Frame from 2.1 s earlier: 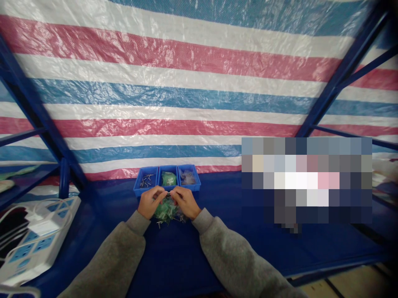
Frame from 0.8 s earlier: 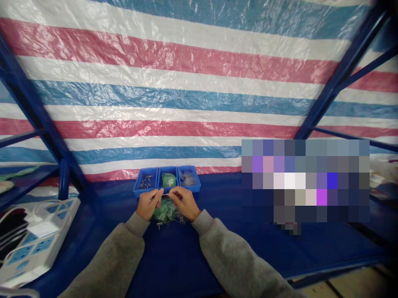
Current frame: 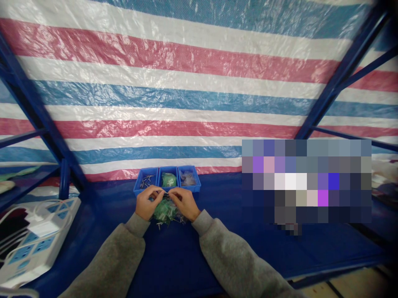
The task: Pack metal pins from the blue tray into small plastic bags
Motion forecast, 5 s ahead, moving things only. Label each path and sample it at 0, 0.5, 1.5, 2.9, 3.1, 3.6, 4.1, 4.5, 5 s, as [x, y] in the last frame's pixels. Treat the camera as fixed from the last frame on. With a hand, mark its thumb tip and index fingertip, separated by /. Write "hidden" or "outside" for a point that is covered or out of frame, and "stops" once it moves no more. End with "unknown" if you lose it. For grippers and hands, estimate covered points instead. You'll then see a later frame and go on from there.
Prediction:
left hand: [163, 193]/[163, 193] [164, 193]/[164, 193] [165, 194]/[166, 192] [165, 194]/[165, 196] [164, 195]/[167, 192] [155, 186]/[156, 179] [162, 194]/[164, 192] stops
right hand: [171, 194]/[168, 197] [176, 190]/[172, 191] [172, 193]/[171, 199] [172, 192]/[172, 200] [173, 191]/[172, 200] [177, 191]/[177, 196] [178, 199]/[179, 198] stops

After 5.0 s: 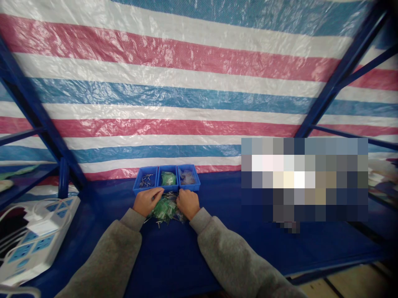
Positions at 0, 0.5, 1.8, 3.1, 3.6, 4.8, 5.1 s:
left hand: [162, 194]/[164, 191] [162, 194]/[164, 191] [164, 193]/[162, 201] [165, 193]/[165, 196] [166, 195]/[166, 196] [162, 192]/[163, 189] [164, 194]/[165, 192]
right hand: [179, 197]/[181, 197] [180, 195]/[182, 196] [170, 192]/[169, 194] [171, 191]/[170, 200] [172, 191]/[170, 200] [169, 194]/[167, 194] [171, 192]/[170, 199]

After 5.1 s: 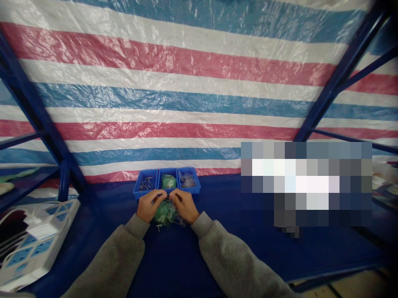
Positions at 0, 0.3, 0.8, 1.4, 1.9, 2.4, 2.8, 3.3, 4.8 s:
left hand: [165, 197]/[165, 195] [163, 195]/[159, 206] [164, 196]/[167, 194] [165, 196]/[166, 191] [161, 194]/[165, 190] [166, 197]/[168, 194] [164, 195]/[161, 208] [163, 195]/[161, 205] [164, 195]/[162, 190]

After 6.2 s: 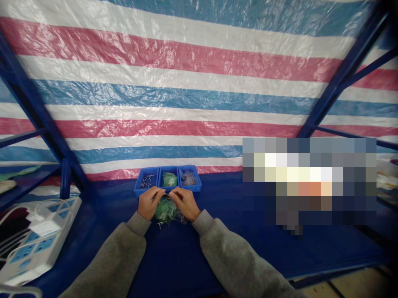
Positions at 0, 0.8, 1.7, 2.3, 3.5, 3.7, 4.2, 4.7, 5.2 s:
small metal pin: [166, 195] [161, 189] [168, 191] [168, 194] [162, 186] [164, 191] [169, 191] [170, 194] [168, 195]
left hand: [164, 192]/[163, 198] [162, 192]/[163, 191] [164, 192]/[167, 189] [166, 194]/[167, 187] [161, 189]/[162, 189] [161, 190]/[162, 191] [165, 194]/[165, 187] [168, 195]/[168, 195] [166, 194]/[163, 204]
right hand: [171, 194]/[170, 200] [175, 190]/[171, 194] [176, 190]/[172, 194] [170, 195]/[170, 197] [177, 188]/[175, 194] [177, 188]/[174, 193] [174, 191]/[171, 191] [173, 191]/[173, 198] [171, 195]/[171, 202]

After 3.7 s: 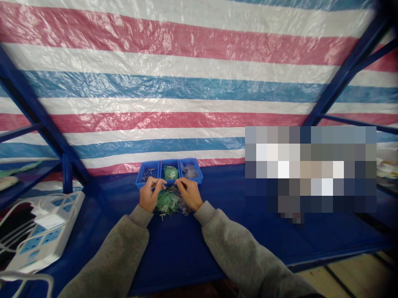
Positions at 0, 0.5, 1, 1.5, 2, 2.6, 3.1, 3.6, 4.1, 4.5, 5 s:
left hand: [162, 183]/[163, 184] [166, 187]/[166, 180] [169, 188]/[169, 187] [166, 187]/[164, 196] [166, 186]/[163, 197] [165, 187]/[167, 185] [164, 185]/[166, 185] [167, 188]/[169, 187] [164, 185]/[166, 179] [165, 185]/[166, 177] [167, 187]/[169, 183]
right hand: [178, 181]/[175, 186] [175, 184]/[172, 184] [174, 184]/[174, 191] [172, 187]/[172, 194] [172, 187]/[172, 189] [174, 185]/[171, 187] [177, 182]/[172, 182] [176, 182]/[172, 187] [175, 183]/[172, 187] [169, 190]/[169, 192] [173, 185]/[173, 193]

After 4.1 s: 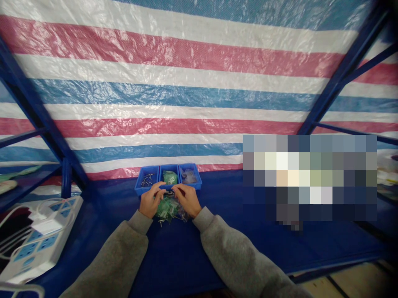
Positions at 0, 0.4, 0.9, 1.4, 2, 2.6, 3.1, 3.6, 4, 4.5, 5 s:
small metal pin: [169, 191] [167, 194] [170, 191] [170, 191] [168, 194] [164, 189] [168, 190] [170, 190] [150, 179] hidden hidden
left hand: [164, 191]/[166, 184] [165, 191]/[166, 182] [167, 192]/[168, 189] [168, 193]/[169, 194] [166, 193]/[162, 203] [160, 184]/[158, 186] [166, 190]/[162, 186] [167, 191]/[167, 192] [152, 183]/[152, 185] [151, 183]/[153, 180] [158, 188]/[161, 186]
right hand: [175, 189]/[172, 192] [169, 196]/[169, 197] [173, 191]/[173, 199] [174, 191]/[172, 198] [171, 194]/[171, 198] [176, 187]/[174, 197] [174, 190]/[172, 193] [176, 188]/[175, 194] [177, 187]/[175, 194] [177, 187]/[177, 194] [175, 203]/[181, 199]

